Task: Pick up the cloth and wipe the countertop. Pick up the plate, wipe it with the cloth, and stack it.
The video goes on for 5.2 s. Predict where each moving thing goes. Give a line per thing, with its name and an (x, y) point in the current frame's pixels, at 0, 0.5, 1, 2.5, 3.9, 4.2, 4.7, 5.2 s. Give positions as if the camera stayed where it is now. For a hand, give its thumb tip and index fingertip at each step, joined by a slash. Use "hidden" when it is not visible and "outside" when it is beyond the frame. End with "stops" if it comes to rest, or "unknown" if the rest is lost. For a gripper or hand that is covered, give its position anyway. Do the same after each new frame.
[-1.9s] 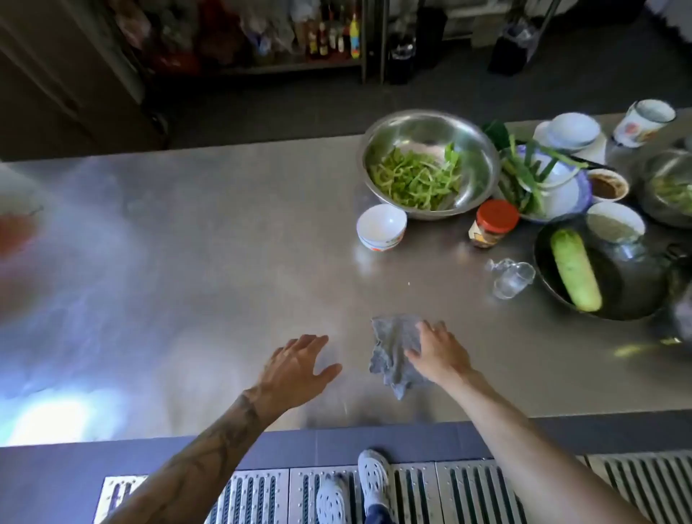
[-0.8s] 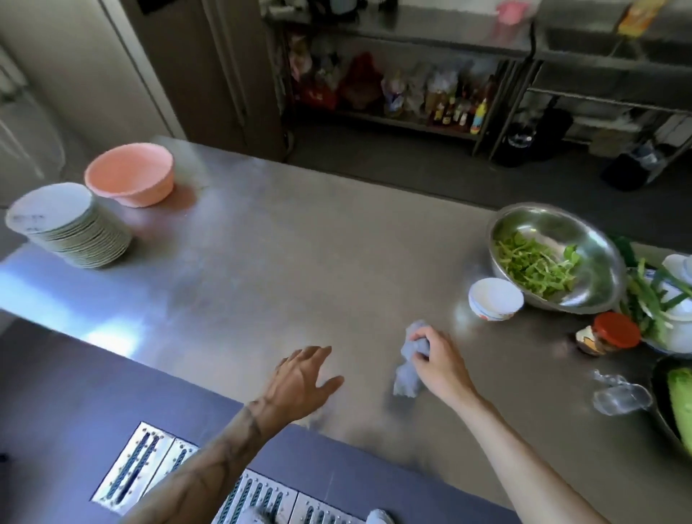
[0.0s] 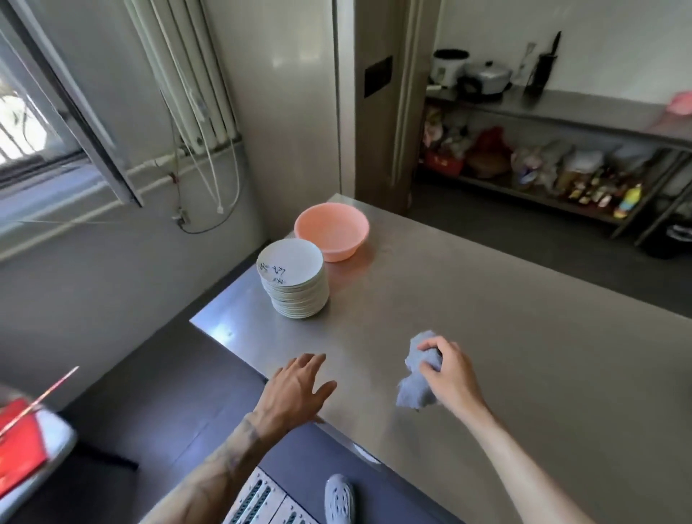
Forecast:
gray cloth: (418, 370) (365, 320) (310, 285) (313, 288) (380, 347) (370, 355) (365, 344) (363, 367)
white plate with calligraphy: (290, 263) (290, 263) (289, 261) (295, 262) (363, 360) (361, 359) (362, 354) (361, 352)
left hand: (336, 379)/(324, 350) (285, 292)/(280, 277) (272, 264)/(268, 252) (276, 269)/(278, 251) (338, 368)/(347, 342) (340, 367)/(344, 340) (341, 369)/(346, 329) (340, 370)/(342, 329)
right hand: (426, 368)/(419, 352) (372, 320)/(366, 306) (319, 276)/(318, 267) (325, 275)/(326, 273) (394, 351)/(393, 336) (369, 371)/(373, 357) (358, 348)/(369, 334) (355, 373)/(369, 361)

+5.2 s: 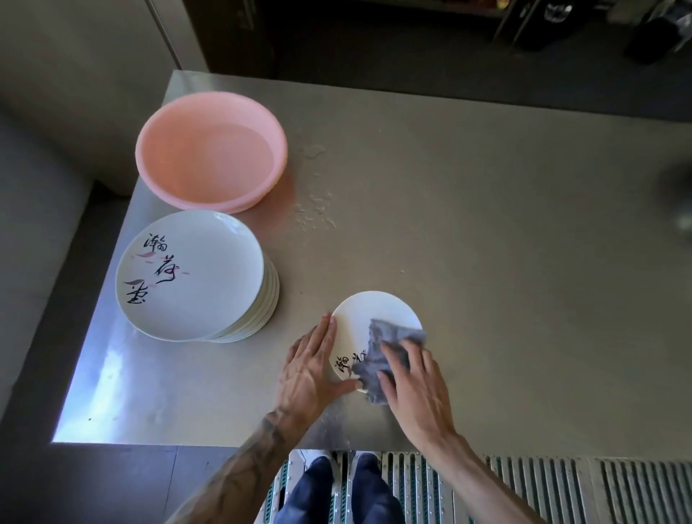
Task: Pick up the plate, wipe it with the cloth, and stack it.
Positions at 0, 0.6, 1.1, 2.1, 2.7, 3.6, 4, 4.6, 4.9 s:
gray cloth: (385, 357) (371, 326) (378, 355) (352, 318) (380, 370) (398, 297) (383, 308) (395, 306) (416, 292)
white plate with calligraphy: (375, 340) (373, 343) (378, 339) (378, 339) (377, 337) (395, 344) (400, 356) (398, 371) (404, 360)
left hand: (363, 384)/(329, 317) (368, 384)/(329, 316) (370, 383)/(328, 321) (365, 377)/(330, 326) (363, 383)/(328, 324) (381, 342)/(353, 366) (389, 364)/(384, 352) (378, 384)/(375, 354) (376, 385)/(374, 355)
right hand: (381, 372)/(389, 343) (368, 333)/(374, 305) (369, 376)/(373, 347) (349, 340)/(348, 310) (385, 383)/(383, 366) (400, 321)/(393, 300) (399, 339)/(379, 310) (405, 346)/(390, 311) (429, 328)/(412, 294)

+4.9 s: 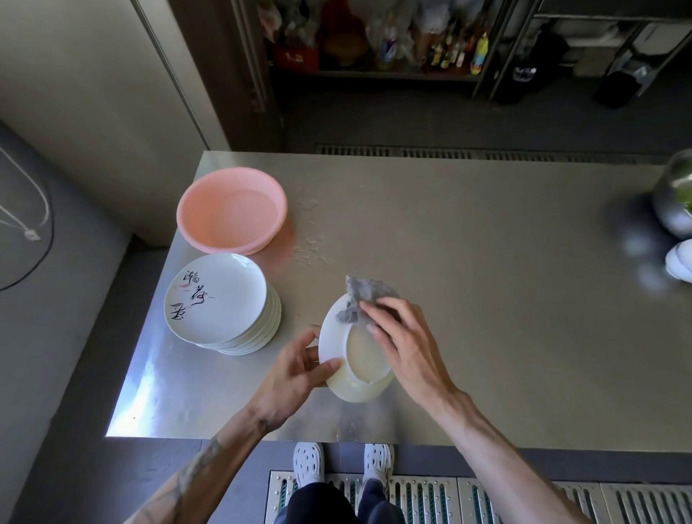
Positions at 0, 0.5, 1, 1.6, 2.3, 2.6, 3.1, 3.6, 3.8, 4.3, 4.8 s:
gray cloth: (365, 298) (373, 276) (383, 294) (385, 307) (368, 320) (383, 311) (353, 291) (405, 301) (431, 304) (460, 309) (468, 297)
white plate with calligraphy: (359, 346) (358, 331) (351, 320) (348, 315) (350, 304) (356, 315) (360, 338) (373, 328) (393, 331) (424, 326) (434, 309)
left hand: (339, 362)/(339, 343) (335, 351)/(334, 332) (330, 341)/(325, 324) (332, 339)/(323, 323) (342, 331)/(332, 325) (346, 338)/(337, 330) (347, 348)/(341, 333) (356, 346)/(356, 335) (366, 344)/(367, 346) (379, 331)/(401, 329) (391, 315)/(409, 305)
right hand: (374, 322)/(364, 300) (385, 300)/(378, 279) (387, 316)/(386, 292) (391, 320)/(395, 294) (364, 341)/(362, 322) (386, 328)/(382, 324) (361, 304)/(353, 282) (415, 296)/(404, 302) (439, 297)/(424, 292) (463, 309)/(458, 309) (476, 304)/(470, 292)

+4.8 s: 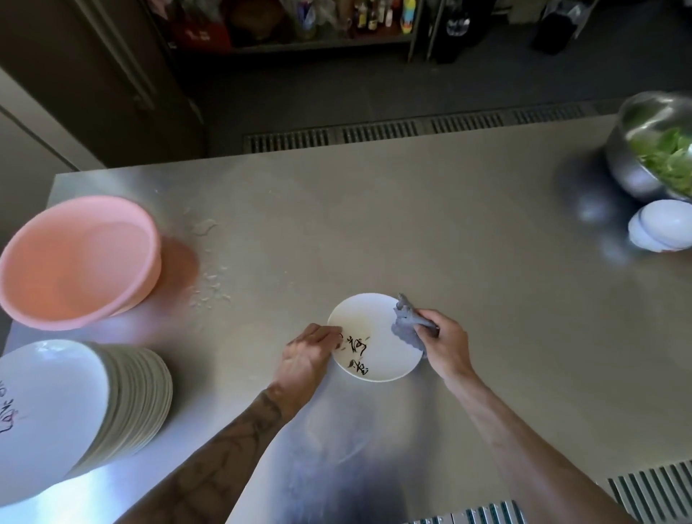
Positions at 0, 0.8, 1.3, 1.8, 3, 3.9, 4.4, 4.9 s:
gray cloth: (410, 322) (406, 326) (286, 379) (283, 399) (291, 419) (282, 401) (281, 409) (271, 411)
white plate with calligraphy: (38, 419) (38, 419) (38, 419) (38, 419) (290, 444) (289, 436) stops
left hand: (317, 364)/(336, 348) (301, 370)/(304, 344) (7, 463)/outside outside (256, 457)/(255, 420) (264, 477)/(238, 412) stops
right hand: (421, 328)/(410, 316) (418, 327)/(410, 316) (300, 377)/(287, 369) (297, 400)/(281, 390) (290, 444)/(288, 421) (284, 424)/(281, 392) (279, 430)/(277, 400) (273, 430)/(266, 396)

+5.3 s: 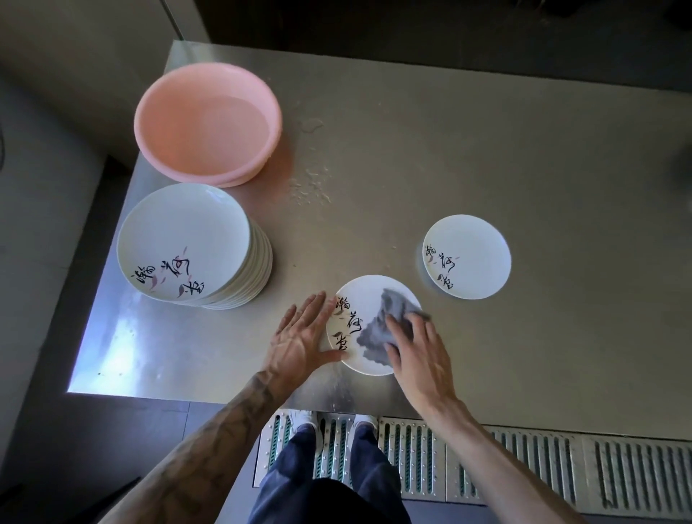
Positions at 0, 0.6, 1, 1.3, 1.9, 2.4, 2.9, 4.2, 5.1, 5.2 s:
gray cloth: (387, 326) (358, 303) (387, 329) (362, 337) (355, 333) (368, 340) (364, 300) (375, 273) (353, 277) (359, 272)
white plate with calligraphy: (375, 325) (376, 325) (375, 325) (375, 324) (375, 323) (375, 324) (375, 323) (373, 313) (361, 327) (362, 326)
left hand: (350, 353)/(330, 295) (354, 353)/(332, 294) (351, 353)/(331, 293) (349, 353)/(330, 294) (350, 355)/(330, 294) (350, 353)/(330, 292) (353, 352)/(331, 293) (354, 314)/(358, 328) (341, 338)/(335, 318) (340, 337)/(336, 316)
right hand: (387, 345)/(392, 314) (363, 319)/(358, 289) (386, 349)/(392, 316) (361, 364)/(358, 336) (356, 360)/(352, 343) (367, 367)/(364, 346) (367, 327)/(360, 297) (385, 304)/(375, 275) (367, 314)/(351, 280) (372, 307)/(357, 273)

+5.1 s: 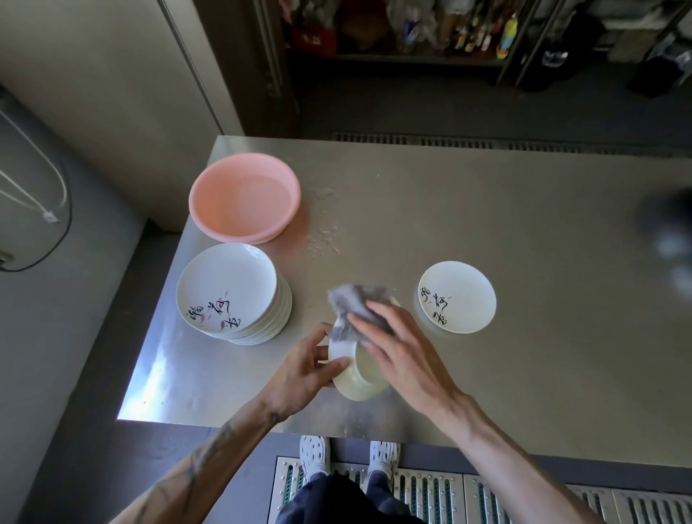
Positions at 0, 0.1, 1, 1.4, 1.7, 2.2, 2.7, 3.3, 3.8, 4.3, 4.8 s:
gray cloth: (356, 309) (360, 305) (376, 289) (381, 285) (393, 321) (384, 323) (394, 329) (350, 301) (404, 334) (439, 325) (460, 318)
white plate with calligraphy: (363, 349) (364, 348) (365, 336) (367, 333) (362, 319) (363, 304) (366, 306) (376, 329) (372, 312) (387, 320) (416, 333)
left hand: (348, 358)/(343, 342) (347, 356)/(344, 341) (345, 352)/(342, 334) (347, 350)/(346, 332) (344, 337)/(339, 322) (347, 326)/(339, 314) (350, 327)/(343, 315) (358, 341)/(358, 318) (356, 330)/(349, 314) (356, 338)/(358, 332) (352, 340)/(381, 344)
right hand: (368, 339)/(355, 311) (372, 333)/(359, 306) (391, 314)/(376, 287) (395, 309)/(383, 283) (393, 347)/(392, 317) (384, 347)/(387, 317) (390, 345)/(392, 326) (362, 324)/(347, 300) (407, 339)/(400, 329) (448, 320)/(439, 318) (465, 320)/(457, 320)

